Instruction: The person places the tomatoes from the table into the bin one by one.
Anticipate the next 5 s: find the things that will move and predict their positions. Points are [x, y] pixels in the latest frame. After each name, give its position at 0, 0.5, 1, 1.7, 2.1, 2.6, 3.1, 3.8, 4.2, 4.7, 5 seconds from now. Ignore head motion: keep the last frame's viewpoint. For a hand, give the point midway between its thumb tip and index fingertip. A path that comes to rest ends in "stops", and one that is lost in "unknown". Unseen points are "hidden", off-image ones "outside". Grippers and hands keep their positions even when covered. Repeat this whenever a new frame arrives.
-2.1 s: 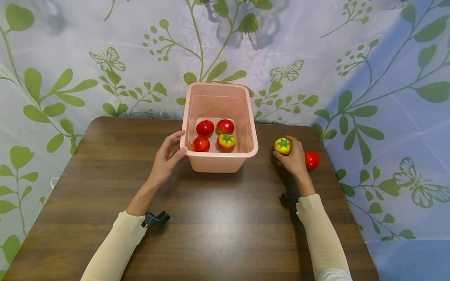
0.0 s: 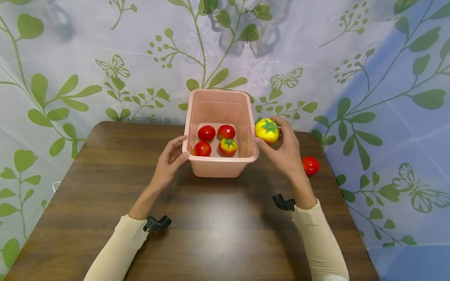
yellow tomato with green stem: [266, 130] [246, 135] [204, 155] stops
red tomato with yellow patch: [310, 165] [310, 165] [310, 165] [310, 165] [310, 165] [310, 165] [310, 165] [311, 165] [311, 165] [314, 155] [318, 147]
right hand: [267, 128] [248, 133] [251, 132] [263, 133] [284, 138] [307, 147] [315, 154] [311, 162] [311, 162] [313, 152] [317, 144]

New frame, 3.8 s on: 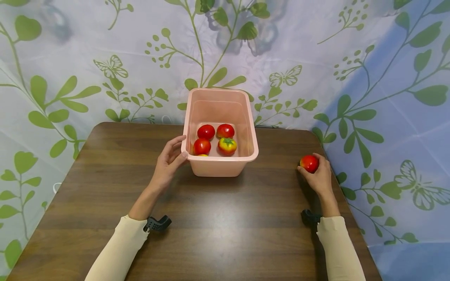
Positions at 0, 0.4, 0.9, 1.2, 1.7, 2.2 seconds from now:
red tomato with yellow patch: [309, 163] [309, 163] [312, 154] [315, 144] [314, 141] [286, 134]
right hand: [312, 161] [312, 161] [313, 150] [317, 142] [315, 138] [287, 131]

